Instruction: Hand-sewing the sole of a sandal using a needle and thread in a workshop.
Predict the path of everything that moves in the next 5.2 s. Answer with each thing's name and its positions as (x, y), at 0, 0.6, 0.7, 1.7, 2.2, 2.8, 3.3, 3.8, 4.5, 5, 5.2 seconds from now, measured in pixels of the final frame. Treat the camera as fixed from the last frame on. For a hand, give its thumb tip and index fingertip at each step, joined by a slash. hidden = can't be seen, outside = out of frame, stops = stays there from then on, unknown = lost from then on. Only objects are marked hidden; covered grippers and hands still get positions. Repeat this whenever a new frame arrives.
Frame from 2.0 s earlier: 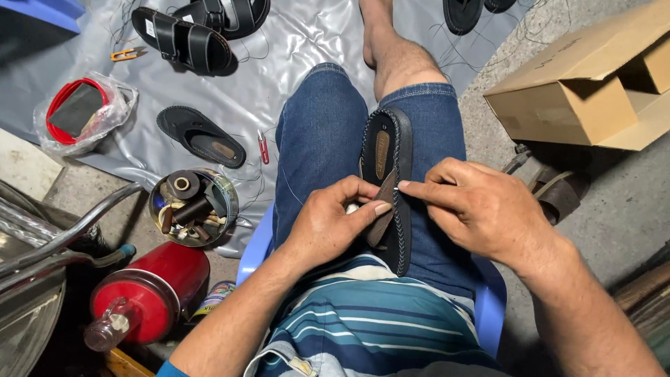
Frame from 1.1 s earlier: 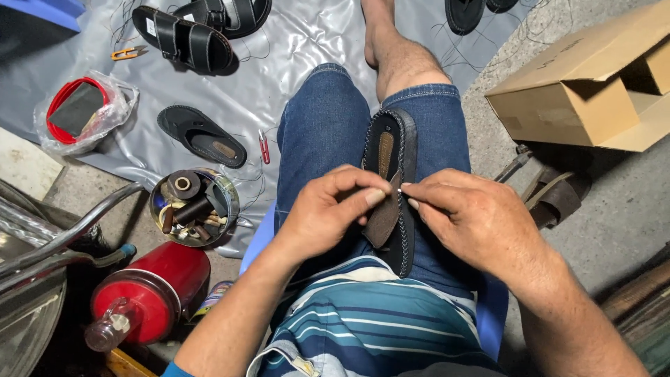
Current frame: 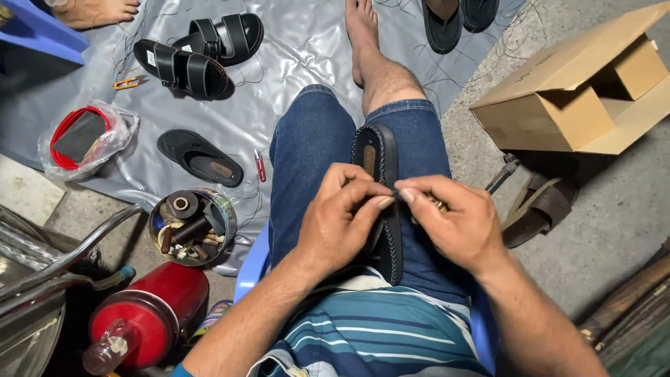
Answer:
black flip-flop with brown strap and stitched edge: (379, 204) (377, 205) (376, 207) (372, 201) (368, 206) (371, 206) (368, 193) (365, 185) (366, 191) (370, 194) (370, 200)
sewing awl with brass collar: (431, 202) (545, 190) (558, 188) (429, 197) (432, 218) (388, 197) hidden hidden hidden hidden hidden
thin sewing thread: hidden (401, 211) (396, 212) (387, 195) (367, 203) hidden hidden hidden hidden hidden (390, 204)
left hand: (385, 198)/(388, 193) (370, 226)/(375, 219) (362, 226)/(369, 217) (354, 207)/(367, 182) (324, 213)/(347, 193) (377, 225)/(375, 183) (396, 217)/(391, 201) (393, 214)/(387, 196) (362, 209)/(375, 200) (357, 207)/(376, 182) (348, 212)/(390, 179)
right hand: (405, 195)/(397, 183) (494, 174)/(490, 175) (566, 132)/(565, 135) (398, 190)/(392, 184) (402, 219)/(395, 210) (420, 204)/(391, 193) (417, 206)/(397, 190) (399, 195)/(390, 188) (401, 210)/(390, 194) (402, 210)/(391, 191) (434, 223)/(398, 194)

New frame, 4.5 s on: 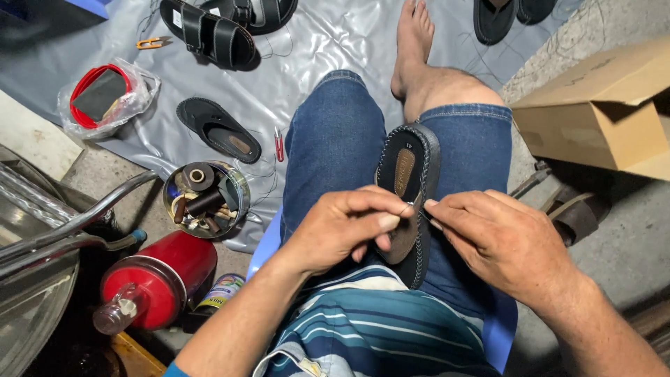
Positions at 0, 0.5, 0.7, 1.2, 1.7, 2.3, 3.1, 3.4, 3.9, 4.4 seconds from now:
black flip-flop with brown strap and stitched edge: (407, 204) (410, 207) (408, 212) (411, 217) (410, 217) (411, 224) (410, 216) (411, 222) (409, 217) (407, 211)
sewing awl with brass collar: hidden hidden hidden (502, 254) (450, 237) (475, 225) (475, 217) (454, 215) (420, 212) hidden
thin sewing thread: hidden hidden (421, 212) (438, 218) (420, 224) (426, 217) (421, 207) (410, 211) hidden hidden
left hand: (396, 220)/(411, 211) (390, 216)/(415, 193) (378, 219)/(428, 189) (420, 228)/(429, 217) (401, 243)/(410, 232) (370, 235)/(375, 238) (369, 206)/(401, 192) (197, 172)/(202, 209) (404, 234)/(396, 220) (417, 241)/(420, 220)
right hand: (437, 225)/(427, 206) (437, 224)/(427, 202) (467, 240)/(431, 203) (466, 271)/(460, 188) (432, 236)/(431, 231) (448, 218)/(447, 215) (440, 211)/(434, 201) (489, 233)/(470, 199) (452, 229)/(424, 209) (434, 220)/(431, 205)

